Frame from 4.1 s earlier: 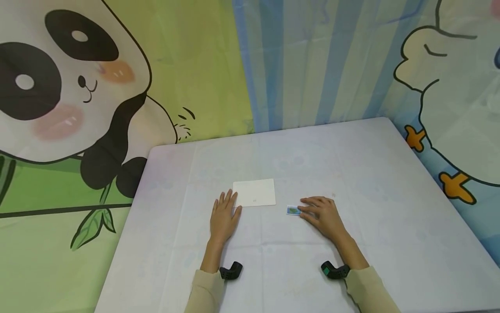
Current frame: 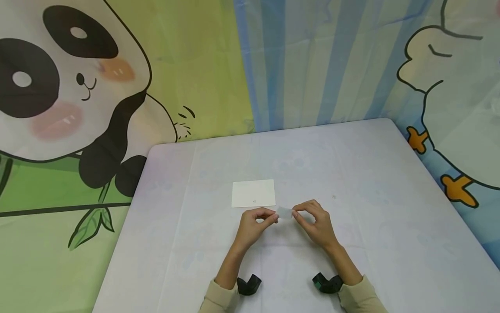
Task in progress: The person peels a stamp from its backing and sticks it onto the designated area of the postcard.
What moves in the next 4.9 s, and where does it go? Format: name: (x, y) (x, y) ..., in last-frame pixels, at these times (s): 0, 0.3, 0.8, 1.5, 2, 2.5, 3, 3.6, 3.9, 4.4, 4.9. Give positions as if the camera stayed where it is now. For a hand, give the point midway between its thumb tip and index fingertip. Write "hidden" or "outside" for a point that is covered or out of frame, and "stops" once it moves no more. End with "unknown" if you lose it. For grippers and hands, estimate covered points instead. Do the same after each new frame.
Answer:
left hand: (277, 218) (277, 219) (280, 220) (281, 220) (280, 220) (279, 219) (281, 221) stops

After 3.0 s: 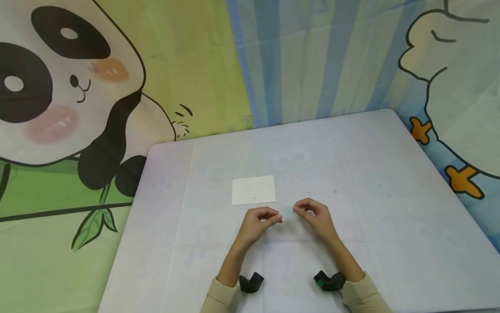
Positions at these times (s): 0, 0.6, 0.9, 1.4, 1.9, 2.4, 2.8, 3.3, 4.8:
right hand: (293, 209) (287, 212) (286, 211) (285, 216) (285, 218) (285, 220) (286, 218) (287, 217) (298, 206)

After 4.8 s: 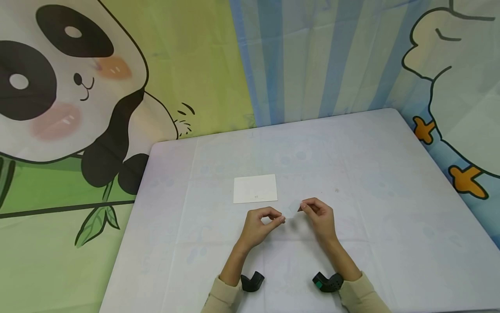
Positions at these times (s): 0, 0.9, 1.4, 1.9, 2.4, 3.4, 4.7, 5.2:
translucent stamp backing: (299, 209) (304, 206) (315, 201) (322, 201) stops
right hand: (300, 205) (306, 202) (322, 198) (332, 203) (332, 203) (291, 214) stops

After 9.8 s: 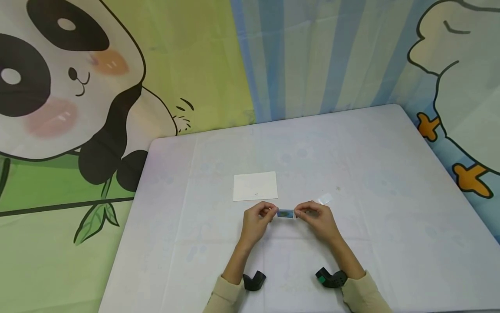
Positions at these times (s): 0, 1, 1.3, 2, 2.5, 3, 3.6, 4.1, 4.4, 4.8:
small blue postage stamp: (286, 214) (283, 213) (277, 205) (267, 180) stops
left hand: (276, 210) (273, 208) (269, 199) (258, 176) stops
right hand: (295, 213) (291, 208) (285, 201) (274, 175) stops

